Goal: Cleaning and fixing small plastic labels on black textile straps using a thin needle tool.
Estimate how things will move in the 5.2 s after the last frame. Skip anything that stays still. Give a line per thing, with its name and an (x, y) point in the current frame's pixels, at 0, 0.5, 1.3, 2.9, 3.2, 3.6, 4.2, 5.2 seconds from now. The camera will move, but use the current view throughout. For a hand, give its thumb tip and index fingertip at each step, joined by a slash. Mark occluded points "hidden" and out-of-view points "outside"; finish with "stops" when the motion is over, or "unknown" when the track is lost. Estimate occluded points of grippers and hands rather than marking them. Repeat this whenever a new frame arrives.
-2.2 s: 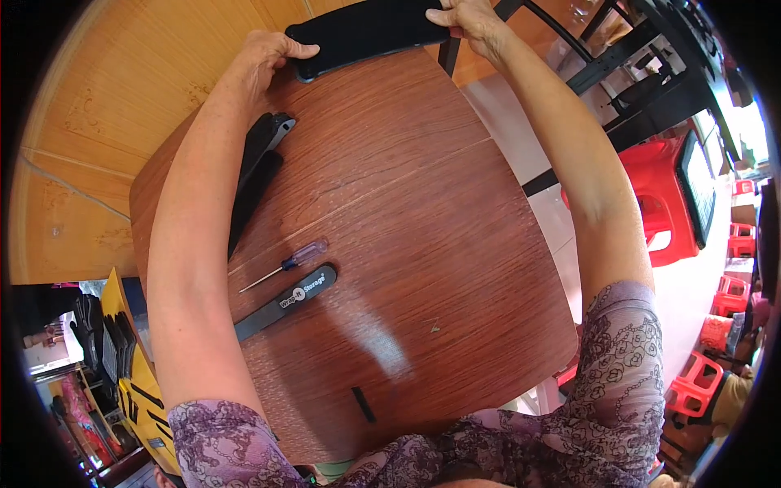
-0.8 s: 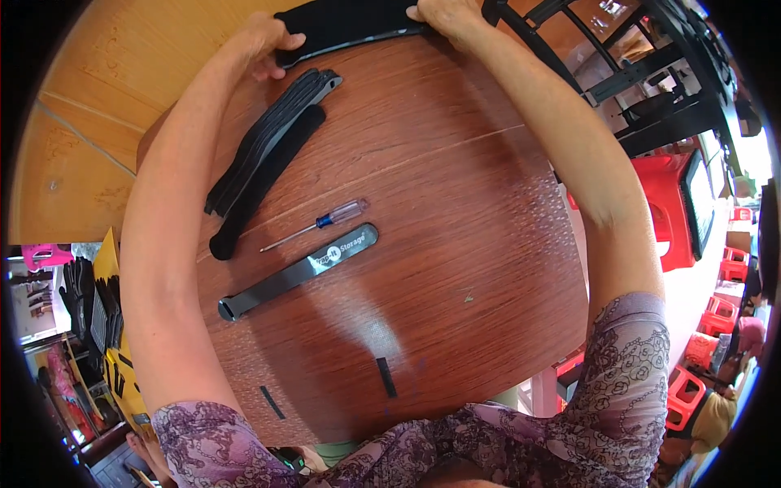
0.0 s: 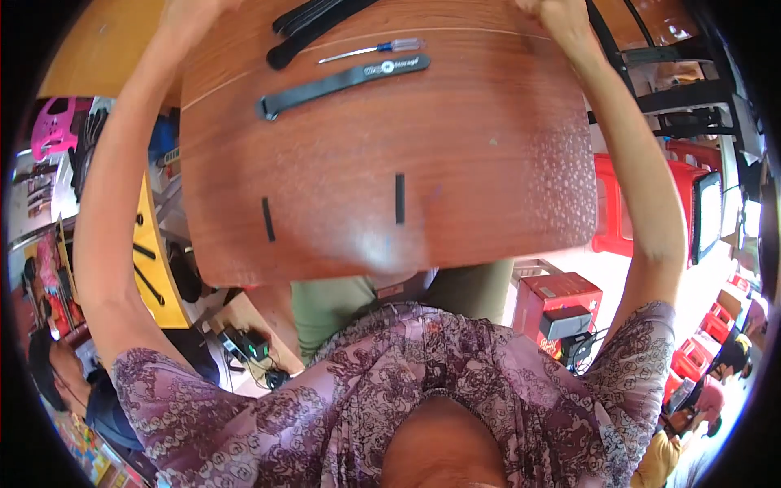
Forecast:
bundle of grey and black straps with white logo: (344, 81) (344, 81) (344, 81) (318, 254) (335, 284) (325, 276) (292, 276) (306, 259)
left hand: outside (239, 233)/(235, 217) (269, 131)/(259, 98) (346, 270)/(337, 236) (339, 285)/(331, 250) (340, 288)/(333, 253) (324, 302)/(311, 254) (349, 309)/(335, 253)
right hand: outside (467, 181)/(463, 170) (453, 168)/(449, 158) (377, 299)/(376, 271) (380, 329)/(371, 300) (374, 326)/(369, 303) (373, 337)/(364, 327) (379, 315)/(375, 327)

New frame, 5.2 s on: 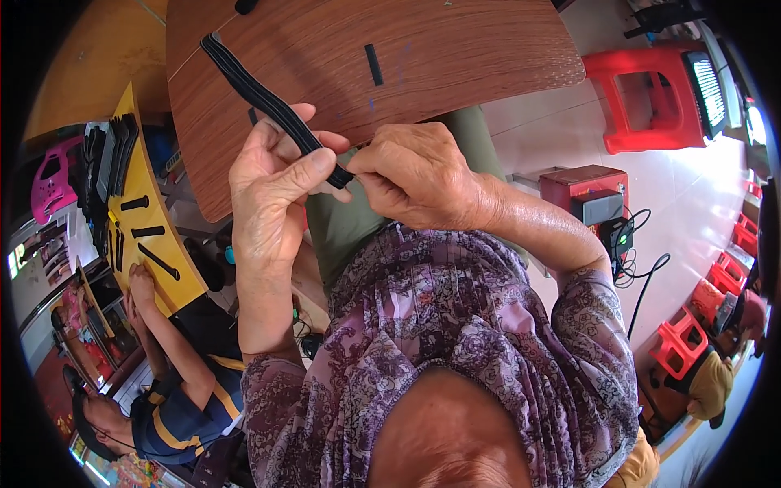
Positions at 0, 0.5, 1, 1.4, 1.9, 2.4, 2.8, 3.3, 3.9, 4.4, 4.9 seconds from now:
bundle of grey and black straps with white logo: (278, 111) (284, 112) (307, 85) (304, 83) (316, 78) (300, 67) (243, 69) (235, 81) (245, 90) (235, 99) (222, 100)
thin screwdriver with purple handle: outside outside outside outside outside outside outside outside (361, 106) (343, 127) (351, 126)
left hand: (328, 149)/(311, 109) (320, 147)/(313, 106) (336, 146)/(303, 96) (334, 148)/(311, 94) (321, 138)/(317, 95) (316, 125)/(319, 94) (275, 112)/(278, 80) (237, 104)/(260, 78) (256, 117)/(273, 85) (255, 126)/(267, 91) (269, 127)/(261, 92)
right hand: (367, 162)/(360, 165) (362, 160)/(358, 158) (345, 153)/(358, 150) (345, 148)/(352, 142) (350, 143)/(348, 139) (354, 131)/(351, 126) outside outside (382, 126)/(346, 96) (401, 141)/(341, 110) (404, 143)/(339, 102)

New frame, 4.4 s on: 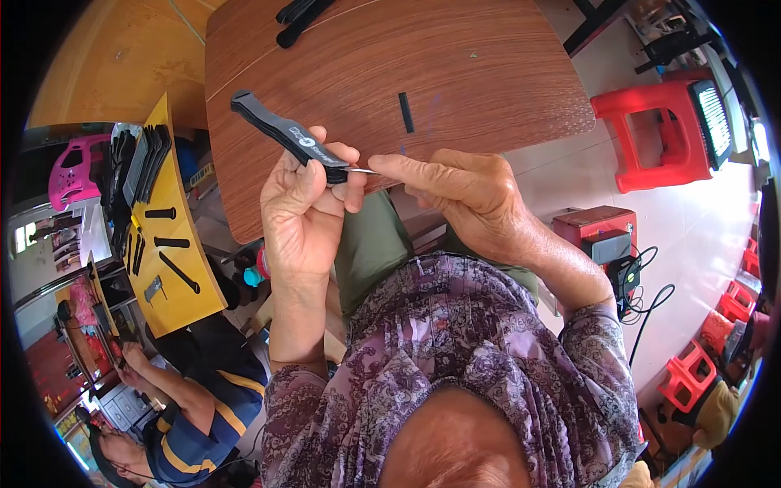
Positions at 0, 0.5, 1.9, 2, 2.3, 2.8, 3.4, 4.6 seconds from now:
bundle of grey and black straps with white logo: (289, 135) (277, 134) (290, 136) (290, 136) (290, 136) (290, 115) (313, 131) (312, 120)
thin screwdriver with purple handle: (388, 174) (394, 173) (399, 191) (399, 191) (397, 189) (393, 187) (396, 183) (388, 164)
left hand: (307, 163)/(316, 131) (319, 166)/(310, 131) (338, 170)/(327, 141) (339, 170)/(328, 141) (347, 165)/(334, 142) (340, 157)/(323, 132) (343, 163)/(335, 134) (336, 141)/(352, 144)
right hand: (431, 187)/(383, 157) (434, 189)/(381, 149) (412, 207)/(361, 161) (411, 206)/(360, 160) (413, 199)/(360, 156) (409, 198)/(362, 161) (406, 196)/(365, 161) (401, 173)/(364, 139)

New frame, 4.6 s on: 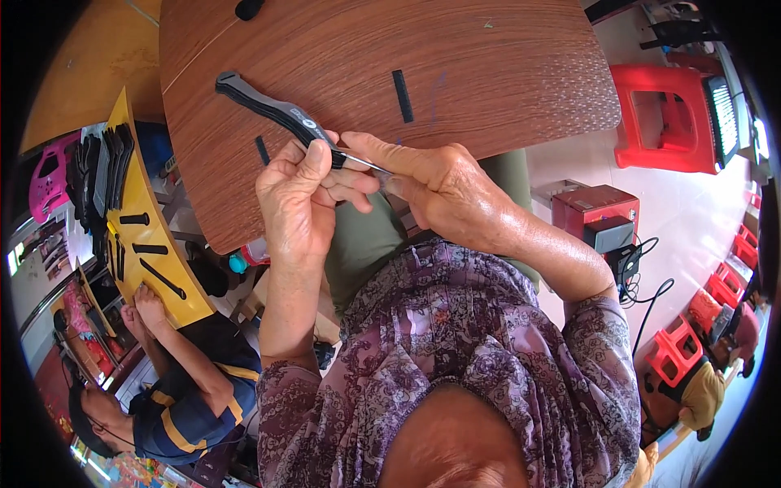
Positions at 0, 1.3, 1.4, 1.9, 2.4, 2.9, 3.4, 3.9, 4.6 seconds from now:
bundle of grey and black straps with white logo: (282, 113) (286, 110) (281, 106) (271, 124) (267, 124) (255, 128) (275, 132) (275, 119) (276, 124)
thin screwdriver with purple handle: (386, 174) (377, 192) (374, 188) (405, 161) (372, 175) (378, 188) (393, 140) (358, 166) (357, 166)
left hand: (315, 138)/(336, 138) (332, 155)/(346, 141) (328, 159)/(340, 142) (291, 150)/(326, 131) (300, 148)/(330, 130) (315, 149)/(331, 129) (322, 148)/(341, 126) (324, 152)/(348, 139) (333, 164)/(340, 151)
right hand: (399, 174)/(351, 134) (395, 193)/(352, 160) (391, 193)/(348, 159) (407, 177)/(374, 128) (402, 184)/(352, 137) (402, 193)/(339, 142) (396, 151)/(365, 108) (363, 173)/(343, 154) (354, 175)/(380, 163)

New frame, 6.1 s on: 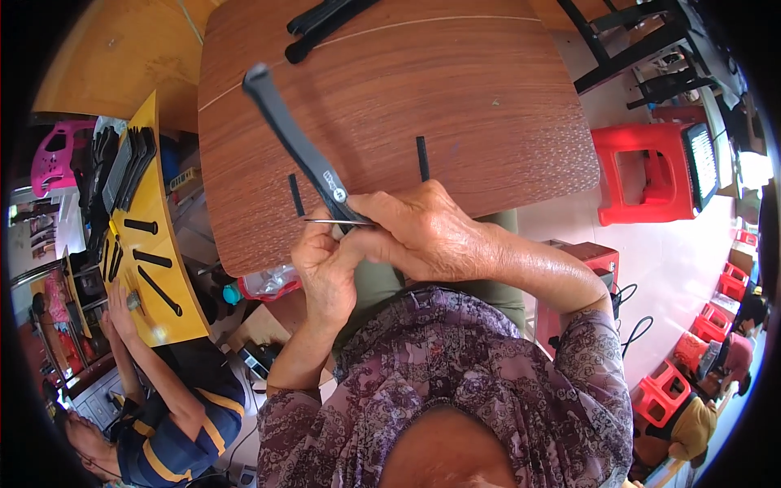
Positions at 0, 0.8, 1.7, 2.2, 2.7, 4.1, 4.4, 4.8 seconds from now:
bundle of grey and black straps with white logo: (301, 149) (327, 164) (333, 202) (285, 163) (311, 145) (301, 186) stops
thin screwdriver with purple handle: (366, 223) (433, 177) (524, 28) (516, 37) (510, 53) (410, 227) (407, 230) (404, 231)
single black strap: hidden hidden (475, 92) (463, 18) (491, 75) (491, 75) (491, 75) hidden
left hand: (358, 229)/(358, 205) (349, 240)/(346, 210) (293, 294)/(304, 282) (286, 236)/(309, 220) (275, 175)/(336, 174) (331, 188)/(347, 192) (327, 186)/(343, 189) (331, 190)/(340, 183)
right hand: (361, 257)/(353, 199) (411, 183)/(421, 176) (513, 33)/(515, 42) (494, 39)/(500, 51) (505, 49)/(510, 74) (445, 259)/(414, 212) (443, 262)/(412, 216) (448, 257)/(405, 214)

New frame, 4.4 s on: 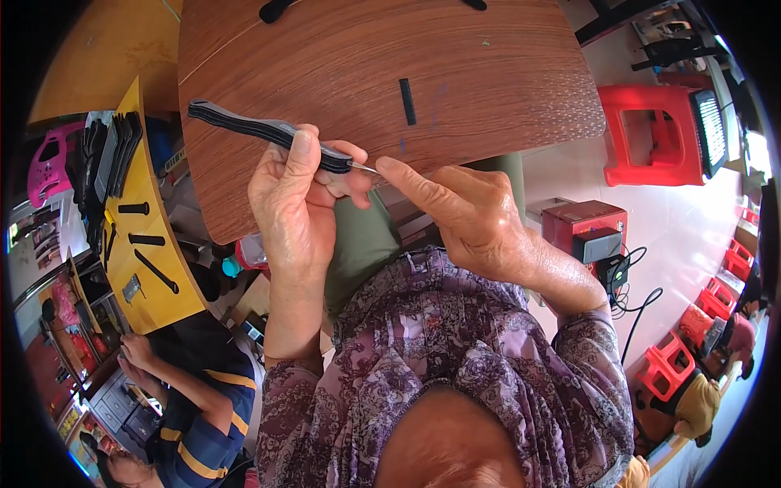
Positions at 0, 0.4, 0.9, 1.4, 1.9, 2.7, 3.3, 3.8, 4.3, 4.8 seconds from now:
bundle of grey and black straps with white logo: (271, 132) (268, 131) (269, 124) (274, 123) (272, 123) (270, 131) (276, 141) (296, 129) (265, 139) (265, 143)
thin screwdriver with purple handle: (390, 176) (388, 178) (385, 188) (382, 190) (382, 189) (390, 189) (391, 186) (390, 192) (384, 193) (383, 208)
left hand: (297, 132)/(317, 135) (302, 137)/(315, 130) (316, 141)/(318, 132) (319, 138)/(322, 131) (330, 145)/(326, 138) (323, 146)/(319, 134) (333, 157)/(332, 141) (332, 156)/(344, 145) (335, 165)/(330, 144) (338, 179)/(327, 145)
right hand: (434, 210)/(392, 157) (441, 205)/(386, 158) (437, 210)/(371, 155) (427, 205)/(363, 152) (419, 210)/(356, 156) (399, 202)/(356, 158) (396, 197)/(360, 153) (407, 205)/(360, 160) (390, 203)/(349, 162) (388, 220)/(352, 175)

